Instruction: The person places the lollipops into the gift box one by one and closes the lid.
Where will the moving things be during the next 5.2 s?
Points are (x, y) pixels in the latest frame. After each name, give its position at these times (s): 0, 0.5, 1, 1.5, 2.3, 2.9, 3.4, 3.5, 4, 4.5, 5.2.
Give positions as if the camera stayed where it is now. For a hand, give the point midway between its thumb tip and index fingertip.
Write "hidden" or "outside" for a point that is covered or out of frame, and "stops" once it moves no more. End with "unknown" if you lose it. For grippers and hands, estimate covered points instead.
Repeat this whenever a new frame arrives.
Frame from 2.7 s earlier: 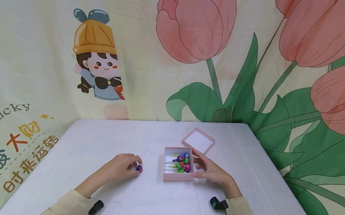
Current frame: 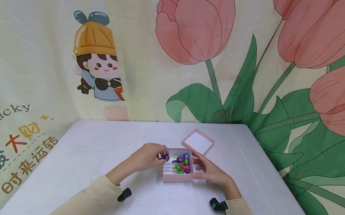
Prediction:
purple-wrapped lollipop: (166, 158) (175, 158) (179, 160) (181, 163) (180, 168) (181, 170) stops
left hand: (158, 158) (167, 159) (172, 159) (174, 163) (172, 168) (172, 170) (171, 170) (171, 170) (163, 161) (155, 152) (169, 135)
right hand: (181, 159) (182, 159) (182, 159) (182, 159) (182, 159) (182, 159) (182, 159) (182, 159) (182, 159) (186, 157) (198, 144)

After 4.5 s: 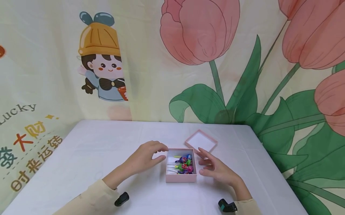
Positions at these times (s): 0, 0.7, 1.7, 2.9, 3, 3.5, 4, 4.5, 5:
pink gift box lid: (201, 143) (201, 143) (200, 143) (195, 142) (195, 141) (191, 137) (185, 133) (181, 138) (179, 144)
left hand: (159, 152) (173, 136) (177, 135) (177, 136) (177, 136) (172, 133) (166, 130) (161, 136) (157, 142)
right hand: (189, 157) (201, 145) (200, 144) (195, 144) (195, 143) (192, 138) (188, 134) (185, 138) (184, 143)

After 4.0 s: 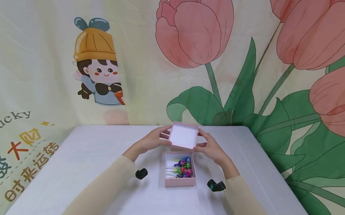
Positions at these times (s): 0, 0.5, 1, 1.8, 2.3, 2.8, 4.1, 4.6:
pink gift box lid: (183, 136) (179, 141) (177, 147) (176, 154) (175, 153) (175, 152) (176, 149) (177, 146)
left hand: (164, 134) (158, 140) (154, 145) (153, 150) (152, 146) stops
right hand: (186, 137) (183, 141) (182, 146) (182, 151) (181, 149) (181, 146) (180, 143) (180, 142)

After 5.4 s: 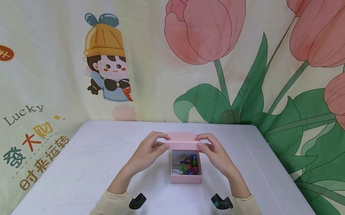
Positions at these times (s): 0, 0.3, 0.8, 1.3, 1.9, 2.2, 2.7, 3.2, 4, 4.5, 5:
pink gift box lid: (182, 142) (182, 140) (183, 139) (183, 138) (183, 139) (183, 140) (184, 144) (186, 147) (187, 153) (187, 158) (186, 160)
left hand: (161, 142) (161, 142) (161, 140) (161, 140) (159, 139) (160, 141) (161, 144) (163, 146) (165, 152) (165, 156) (164, 158)
right hand: (187, 141) (187, 141) (186, 139) (187, 139) (187, 140) (187, 141) (187, 144) (189, 146) (190, 153) (190, 156) (190, 158)

